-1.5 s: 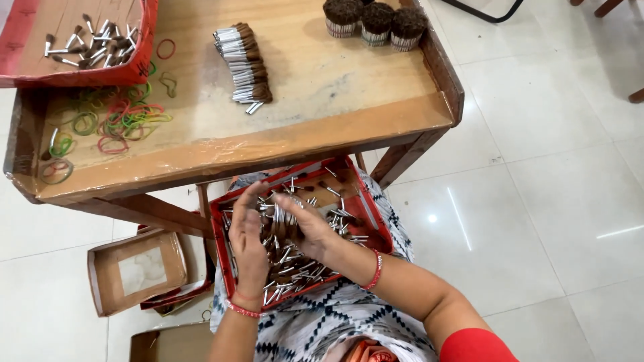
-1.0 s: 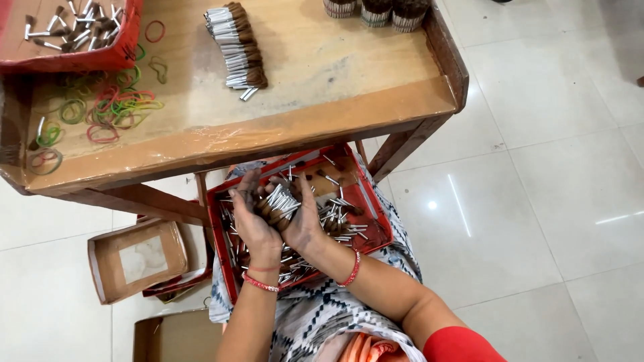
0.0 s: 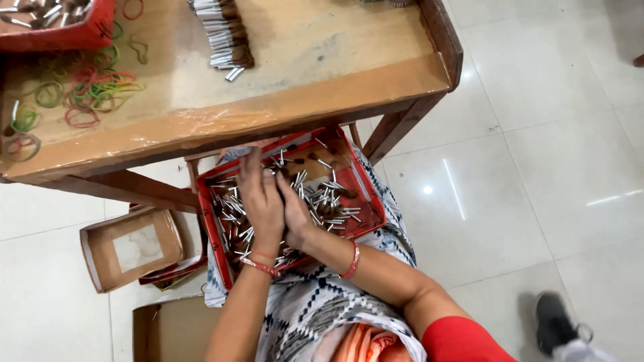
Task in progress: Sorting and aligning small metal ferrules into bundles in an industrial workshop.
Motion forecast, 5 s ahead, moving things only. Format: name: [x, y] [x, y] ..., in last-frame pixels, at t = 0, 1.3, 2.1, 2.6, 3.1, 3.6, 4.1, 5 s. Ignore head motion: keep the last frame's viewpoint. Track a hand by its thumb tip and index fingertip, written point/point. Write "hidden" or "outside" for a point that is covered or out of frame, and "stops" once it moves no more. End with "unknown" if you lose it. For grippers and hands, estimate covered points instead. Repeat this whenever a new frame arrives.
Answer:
bundle of metal ferrules with brown bristles: [280, 201] [286, 217] [308, 189] [311, 188] [300, 203] [285, 204] hidden hidden
left hand: [267, 170]/[260, 149] [270, 170]/[265, 153] [288, 253]/[290, 243] [299, 257]/[304, 245] [297, 197]/[293, 184] [249, 192]/[259, 172] [299, 189]/[298, 170] [321, 177]/[315, 158]
right hand: [282, 175]/[260, 182] [285, 182]/[267, 180] [320, 169]/[302, 168] [323, 167]/[304, 166] [304, 178]/[287, 181] [297, 181]/[279, 180] [302, 188]/[279, 183] [328, 174]/[308, 157]

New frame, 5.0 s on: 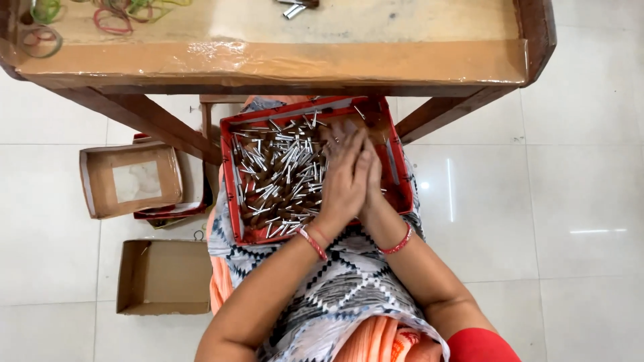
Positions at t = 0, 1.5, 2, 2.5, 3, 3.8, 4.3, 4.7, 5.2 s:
bundle of metal ferrules with brown bristles: hidden hidden hidden [335, 160] [335, 159] [322, 167] [331, 161] [323, 164] [321, 167]
left hand: [359, 148]/[356, 125] [327, 124]/[323, 105] [346, 141]/[342, 123] [305, 153]/[306, 137] [314, 181]/[311, 176] [290, 154]/[292, 133] [317, 186]/[314, 181] [309, 175]/[300, 168] [283, 141]/[296, 123]
right hand: [366, 146]/[347, 122] [352, 143]/[330, 125] [352, 138]/[326, 121] [357, 140]/[332, 124] [369, 137]/[335, 132] [340, 147]/[318, 143] [364, 138]/[333, 136] [344, 142]/[324, 139] [344, 145]/[316, 141]

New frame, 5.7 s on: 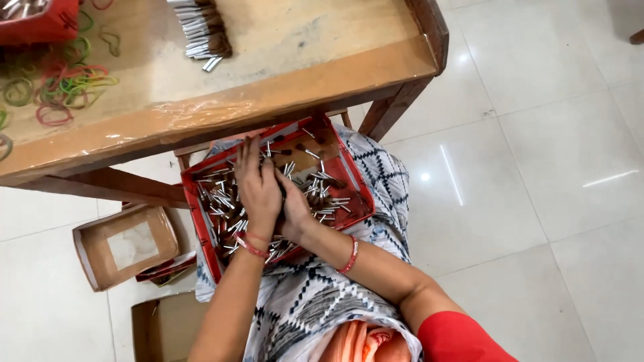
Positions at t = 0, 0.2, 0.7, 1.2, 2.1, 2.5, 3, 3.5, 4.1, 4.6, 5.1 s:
left hand: [276, 164]/[272, 143] [272, 165]/[269, 147] [272, 172]/[273, 152] [278, 177]/[275, 159] [270, 170]/[269, 150] [279, 175]/[277, 156] [286, 170]/[283, 151] [287, 171]/[286, 151] [281, 166]/[280, 148] [290, 172]/[287, 153] [287, 170]/[285, 151]
right hand: [280, 172]/[260, 170] [286, 175]/[266, 176] [282, 174]/[262, 166] [285, 180]/[268, 171] [277, 172]/[258, 177] [288, 169]/[270, 159] [296, 163]/[276, 154] [301, 163]/[273, 152] [290, 166]/[275, 155] [297, 168]/[276, 156] [298, 161]/[277, 151]

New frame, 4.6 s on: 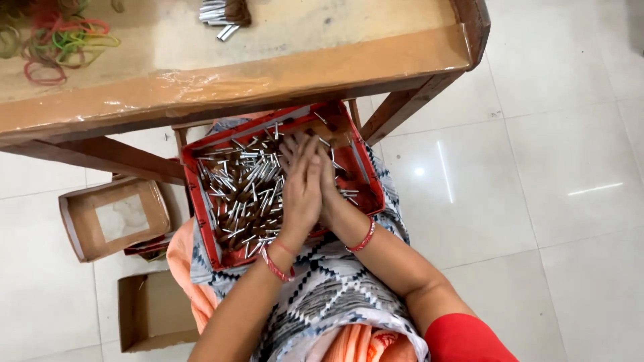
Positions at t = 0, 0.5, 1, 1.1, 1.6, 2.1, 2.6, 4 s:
right hand: [317, 148]/[296, 133] [319, 141]/[297, 128] [315, 138]/[285, 131] [317, 146]/[301, 133] [324, 145]/[301, 128] [317, 140]/[293, 125] [311, 137]/[285, 132] [331, 140]/[300, 131]

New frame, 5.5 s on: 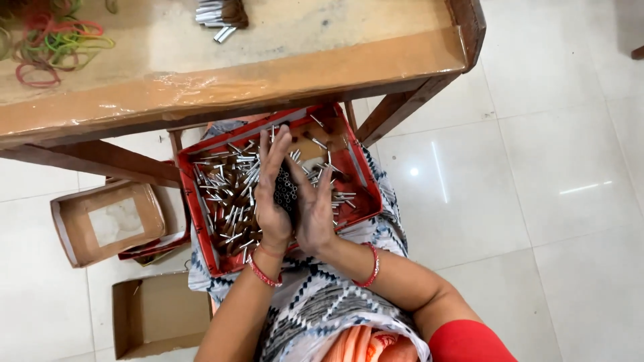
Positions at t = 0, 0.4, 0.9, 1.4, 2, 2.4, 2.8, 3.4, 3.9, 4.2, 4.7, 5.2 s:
left hand: [267, 178]/[289, 138] [266, 193]/[292, 146] [307, 169]/[312, 145] [312, 163]/[316, 141] [303, 147]/[307, 129] [320, 159]/[319, 142] [331, 163]/[331, 142] [317, 146]/[320, 130] [339, 167]/[337, 143] [329, 159]/[329, 136] [277, 178]/[277, 168] [269, 197]/[270, 187]
right hand: [330, 172]/[283, 157] [338, 183]/[288, 166] [331, 155]/[296, 146] [336, 142]/[297, 132] [332, 145]/[293, 144] [337, 147]/[300, 145] [347, 144]/[314, 135] [347, 146]/[316, 140] [346, 153]/[317, 146] [341, 155]/[316, 151] [313, 220]/[312, 194] [314, 264]/[311, 252]

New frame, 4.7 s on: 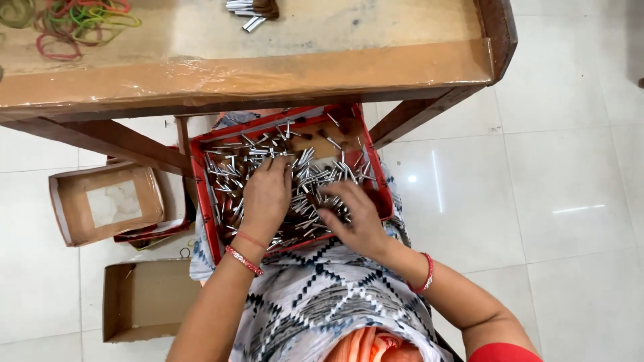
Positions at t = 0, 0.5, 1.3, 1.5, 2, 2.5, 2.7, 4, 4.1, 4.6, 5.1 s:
bundle of metal ferrules with brown bristles: hidden hidden hidden hidden hidden hidden hidden outside outside outside [285, 96]
left hand: [287, 169]/[288, 159] [278, 188]/[280, 177] [303, 221]/[302, 213] [315, 231]/[312, 216] [314, 237]/[313, 233] [297, 222]/[304, 229] [310, 234]/[310, 228] [274, 204]/[272, 204] [276, 206]/[275, 206] [259, 202]/[259, 203] [305, 132]/[280, 24]
right hand: [322, 214]/[323, 188] [317, 259]/[315, 247] [324, 225]/[317, 217] [326, 226]/[322, 221] [324, 233]/[321, 226] [321, 233]/[317, 226] [322, 233]/[319, 226] [254, 3]/outside [253, 7]/outside [252, 9]/outside [266, 109]/[251, 93]

